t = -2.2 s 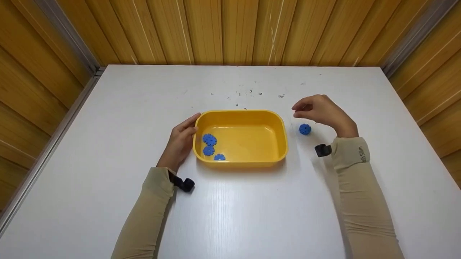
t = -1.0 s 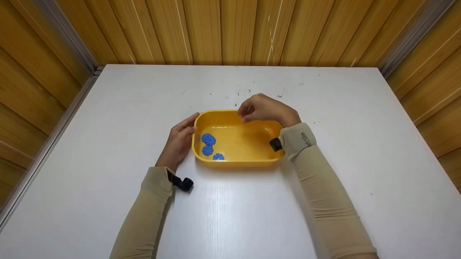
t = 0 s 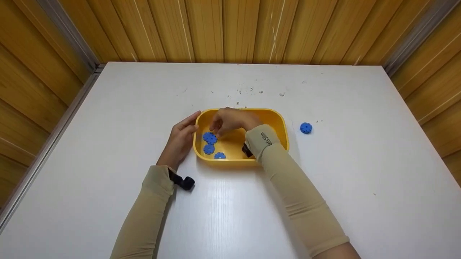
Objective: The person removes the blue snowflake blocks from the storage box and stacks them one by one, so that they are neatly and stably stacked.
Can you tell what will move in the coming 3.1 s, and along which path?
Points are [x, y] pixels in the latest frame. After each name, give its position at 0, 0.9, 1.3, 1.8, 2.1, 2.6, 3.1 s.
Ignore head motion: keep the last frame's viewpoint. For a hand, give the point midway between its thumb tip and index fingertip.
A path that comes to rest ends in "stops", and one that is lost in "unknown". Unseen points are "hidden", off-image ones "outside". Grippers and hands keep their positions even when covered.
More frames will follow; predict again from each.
blue snowflake block: [212, 140] [214, 141] [219, 140] [227, 135] [230, 132] [241, 126] [254, 120]
right hand: [218, 137] [219, 141] [224, 139] [231, 134] [235, 132] [246, 125] [261, 120]

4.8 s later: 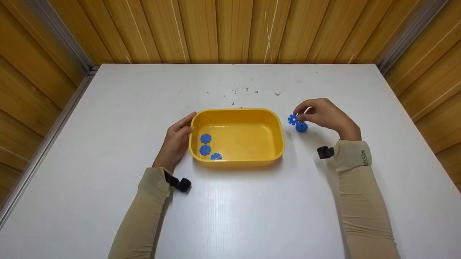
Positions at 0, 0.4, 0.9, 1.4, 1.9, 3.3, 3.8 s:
blue snowflake block: [293, 119] [298, 123] [301, 123] stops
right hand: [300, 119] [304, 121] [309, 121] [310, 122] [310, 123] [309, 118] [301, 113]

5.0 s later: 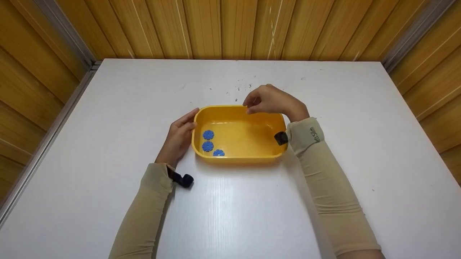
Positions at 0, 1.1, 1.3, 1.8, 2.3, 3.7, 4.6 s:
blue snowflake block: [208, 135] [208, 135] [208, 135] [209, 137] [213, 139] [225, 134] [244, 121]
right hand: [250, 112] [215, 133] [214, 135] [213, 137] [219, 139] [227, 133] [248, 121]

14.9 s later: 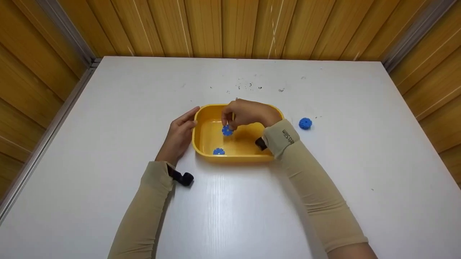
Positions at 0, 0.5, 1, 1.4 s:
blue snowflake block: [228, 130] [239, 123] [251, 116] [263, 113]
right hand: [232, 131] [244, 124] [257, 117] [269, 113]

